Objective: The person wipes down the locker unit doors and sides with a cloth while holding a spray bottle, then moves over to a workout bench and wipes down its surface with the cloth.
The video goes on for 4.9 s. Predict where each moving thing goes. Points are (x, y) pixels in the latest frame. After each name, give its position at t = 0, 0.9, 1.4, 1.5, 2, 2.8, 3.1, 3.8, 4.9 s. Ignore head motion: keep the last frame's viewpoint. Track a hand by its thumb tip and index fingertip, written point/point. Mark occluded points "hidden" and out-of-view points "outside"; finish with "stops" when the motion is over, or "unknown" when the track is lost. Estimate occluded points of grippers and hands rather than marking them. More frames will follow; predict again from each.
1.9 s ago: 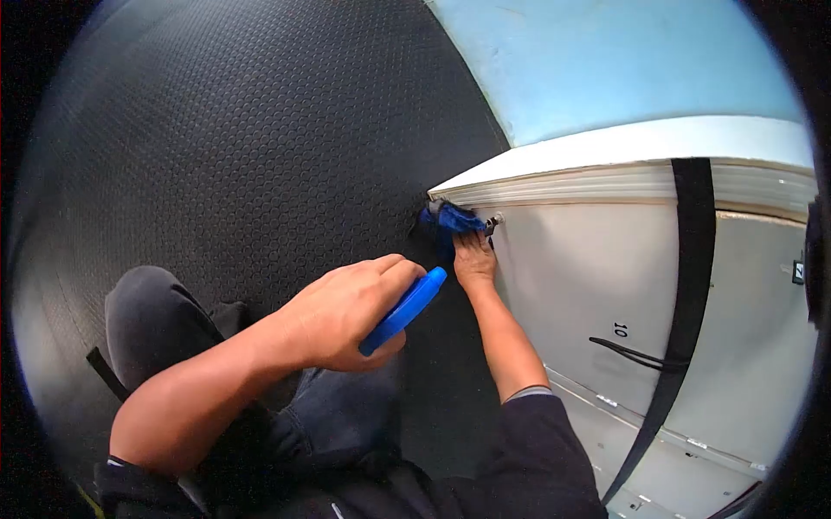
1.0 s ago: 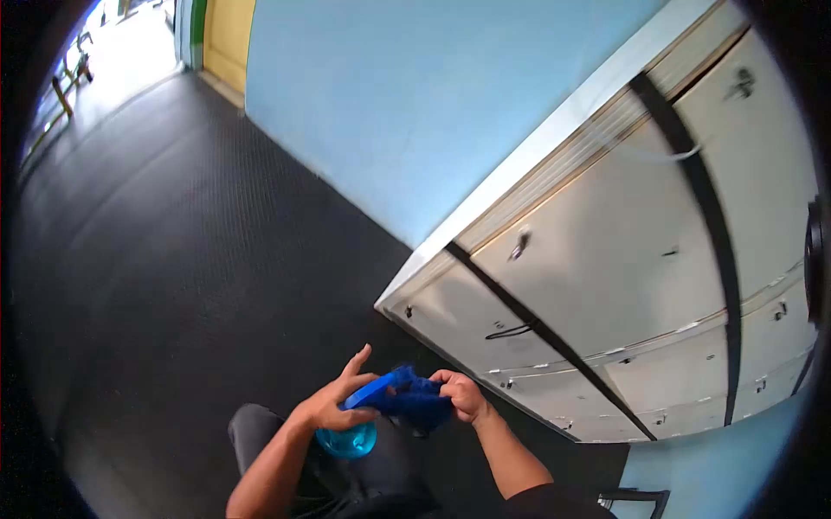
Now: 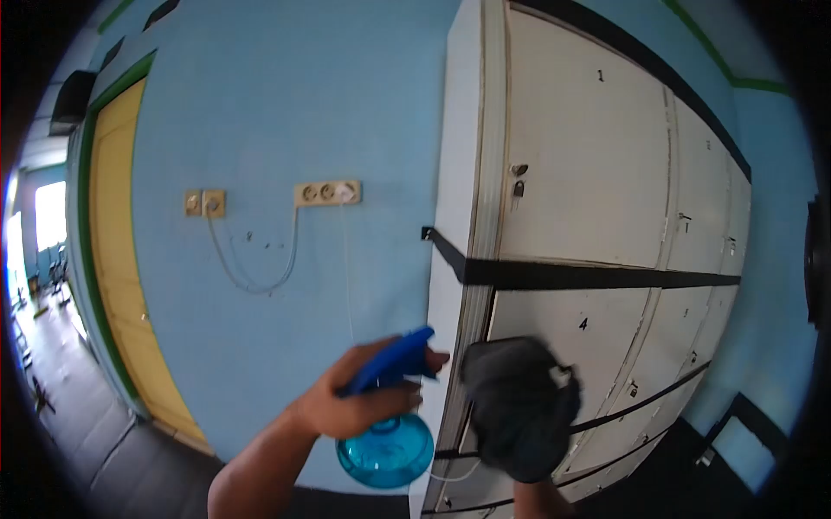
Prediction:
turquoise spray bottle with blue trigger: (384, 428) (388, 130) (380, 126) (374, 128) (367, 138) (319, 183) (321, 212) (276, 328) (290, 397)
blue and grey cloth: (519, 405) (458, 153) (482, 30) (479, 19) (460, 83) (469, 142) (451, 214) (447, 252) (436, 394)
left hand: (414, 405)/(434, 356) (389, 88)/(399, 86) (377, 87)/(389, 83) (374, 92)/(384, 89) (367, 104)/(378, 99) (321, 149)/(335, 142) (328, 177)/(343, 171) (277, 335)/(294, 324) (297, 399)/(313, 393)
right hand: (488, 431)/(481, 414) (453, 150)/(473, 111) (461, 31)/outside (457, 17)/outside (448, 94)/(448, 71) (459, 155)/(461, 116) (424, 211)/(428, 189) (433, 266)/(441, 243) (417, 406)/(432, 389)

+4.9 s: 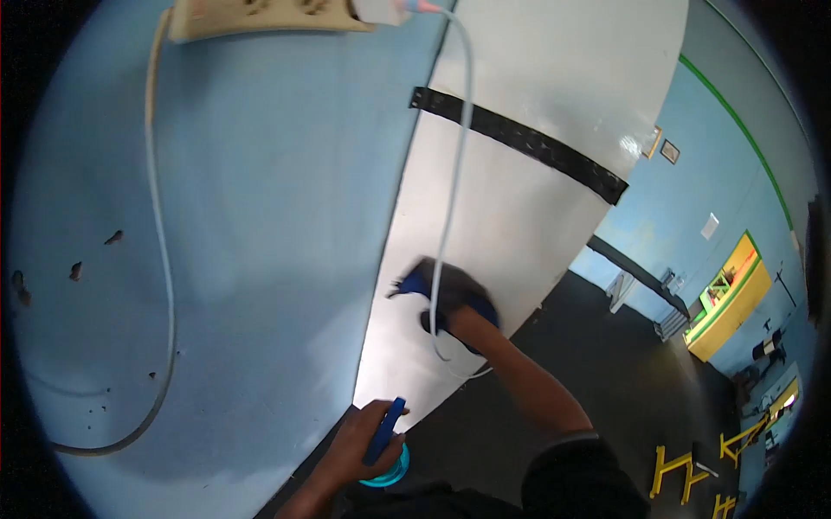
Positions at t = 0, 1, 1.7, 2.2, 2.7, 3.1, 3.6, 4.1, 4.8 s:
turquoise spray bottle with blue trigger: (384, 450) (361, 447) (319, 443) (358, 397) (359, 427) (359, 424) (356, 422) (362, 426) (356, 419)
blue and grey cloth: (448, 293) (462, 455) (415, 289) (445, 292) (451, 354) (383, 342) (394, 330) (436, 390) (402, 409)
left hand: (400, 440)/(401, 413) (372, 439)/(367, 418) (330, 435)/(326, 415) (371, 391)/(374, 377) (367, 419)/(366, 404) (367, 419)/(366, 405) (364, 417)/(363, 403) (368, 426)/(369, 411) (361, 418)/(361, 403)
right hand: (438, 318)/(432, 291) (482, 441)/(474, 429) (380, 290)/(399, 266) (414, 292)/(437, 263) (434, 341)/(454, 322) (370, 341)/(369, 327) (368, 331)/(369, 310) (428, 387)/(429, 373) (392, 411)/(389, 403)

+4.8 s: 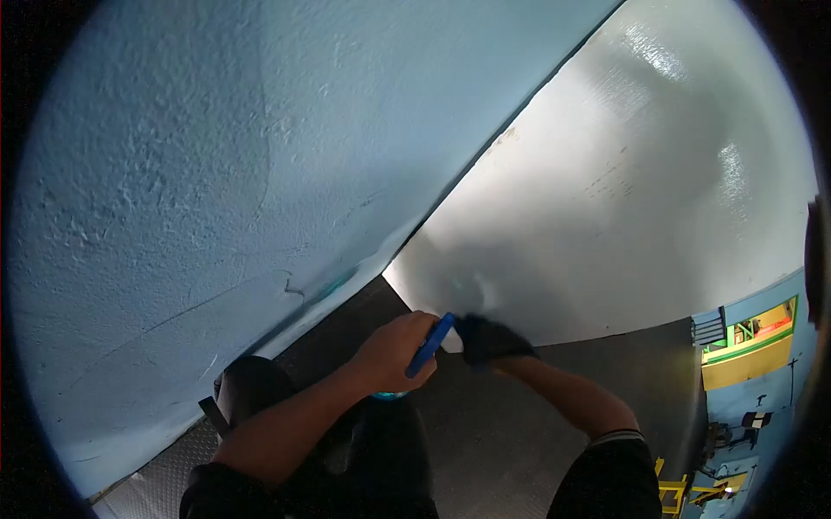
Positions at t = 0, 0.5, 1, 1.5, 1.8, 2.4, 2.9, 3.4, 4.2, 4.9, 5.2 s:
turquoise spray bottle with blue trigger: (418, 361) (398, 407) (391, 384) (397, 387) (391, 383) (398, 413) outside hidden hidden hidden (770, 430)
blue and grey cloth: (488, 340) (441, 287) (418, 275) (427, 303) (410, 308) (462, 431) (625, 513) hidden hidden hidden (758, 441)
left hand: (431, 362)/(437, 326) (429, 389)/(425, 365) (422, 367)/(415, 341) (424, 359)/(413, 340) (415, 360)/(404, 338) (436, 407)/(444, 381) outside unknown
right hand: (469, 341)/(465, 322) (434, 298)/(436, 282) (415, 298)/(416, 286) (413, 318)/(414, 310) (403, 324)/(406, 320) (466, 417)/(462, 414) (621, 515)/(612, 484) unknown

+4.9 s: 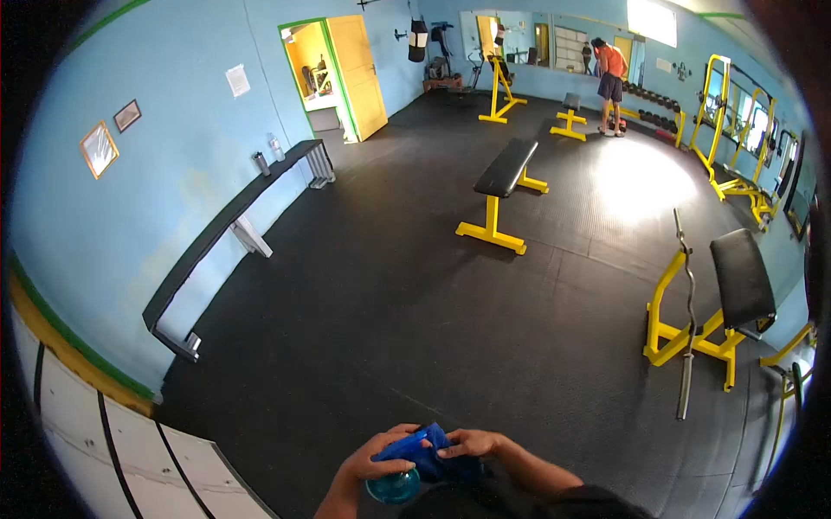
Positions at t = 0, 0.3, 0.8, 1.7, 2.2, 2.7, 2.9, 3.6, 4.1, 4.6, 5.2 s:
turquoise spray bottle with blue trigger: (395, 475) (362, 380) (326, 246) (345, 156) (343, 113) (345, 109) (341, 120) (333, 118) (344, 96) (352, 90) (369, 84)
blue and grey cloth: (441, 454) (393, 337) (364, 229) (363, 147) (363, 120) (363, 122) (361, 126) (348, 112) (353, 93) (361, 89) (379, 82)
left hand: (411, 467)/(427, 443) (370, 371)/(378, 356) (335, 236)/(349, 232) (350, 150)/(355, 153) (350, 106)/(356, 108) (347, 107)/(347, 107) (343, 119)/(341, 119) (336, 116)/(334, 118) (345, 96)/(347, 96) (353, 90)/(356, 90) (371, 84)/(372, 84)
right hand: (437, 445)/(429, 444) (407, 357)/(403, 352) (372, 232)/(372, 232) (372, 152)/(370, 149) (356, 117)/(360, 123) (357, 125)/(356, 124) (359, 122)/(356, 129) (353, 108)/(347, 111) (352, 92)/(348, 96) (365, 88)/(363, 90) (384, 82)/(385, 83)

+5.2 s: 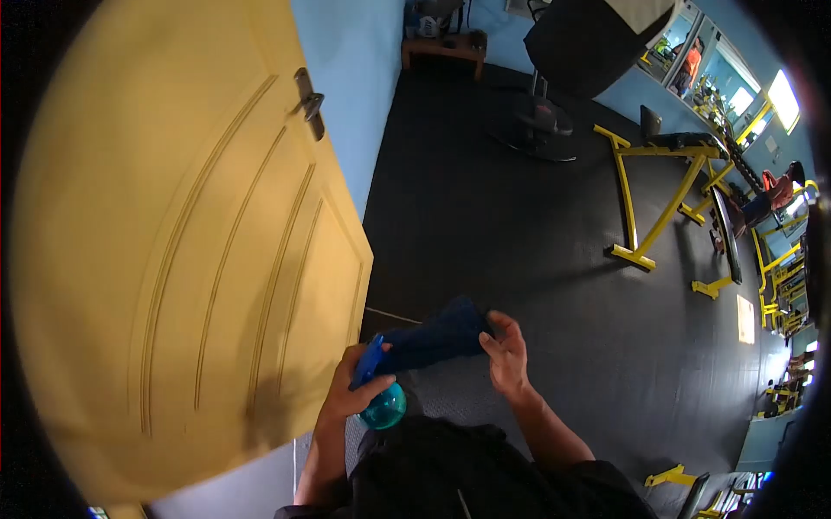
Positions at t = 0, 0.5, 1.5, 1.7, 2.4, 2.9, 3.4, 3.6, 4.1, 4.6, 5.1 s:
turquoise spray bottle with blue trigger: (380, 393) (398, 194) (445, 48) (451, 43) (463, 19) outside outside outside outside (456, 20) (456, 31)
blue and grey cloth: (439, 337) (454, 184) (443, 45) (454, 42) (473, 23) outside outside outside (465, 2) (468, 23) (459, 42)
left hand: (392, 385)/(383, 352) (416, 189)/(422, 174) (453, 49)/(456, 44) (458, 42)/(460, 40) (466, 18)/(466, 16) outside outside outside outside/(458, 1) (457, 20)/(454, 20) (459, 32)/(454, 31)
right hand: (487, 337)/(485, 331) (487, 210)/(490, 197) (459, 52)/(452, 57) (462, 48)/(456, 52) (476, 25)/(478, 25) outside (463, 2)/(462, 4) outside (468, 5)/(470, 4) (470, 23)/(471, 27) (463, 44)/(466, 44)

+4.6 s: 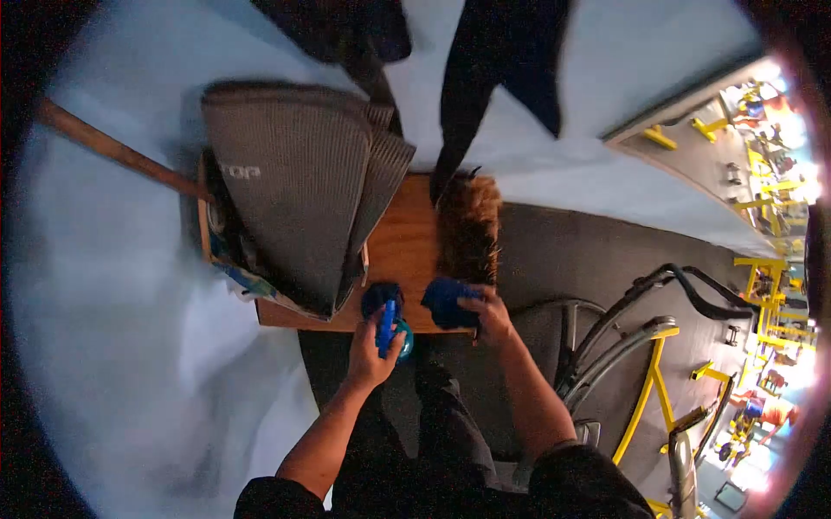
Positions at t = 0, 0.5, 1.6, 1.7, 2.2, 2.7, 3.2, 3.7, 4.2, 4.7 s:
turquoise spray bottle with blue trigger: (393, 336) (400, 301) (358, 316) (359, 324) (443, 509) outside outside outside outside outside
blue and grey cloth: (449, 302) (412, 245) (412, 245) (412, 245) (412, 245) hidden hidden hidden hidden hidden
blue and grey cloth: (382, 297) (382, 297) (393, 312) (397, 323) (483, 495) outside outside outside outside outside
left hand: (401, 337)/(386, 315) (414, 305)/(391, 282) (364, 328)/(351, 309) (365, 336)/(353, 315) (463, 512)/(483, 495) outside outside outside outside outside
right hand: (458, 300)/(460, 290) (427, 254)/(434, 241) (395, 320)/(401, 305) (404, 335)/(405, 323) (476, 500)/(471, 479) outside outside outside outside outside

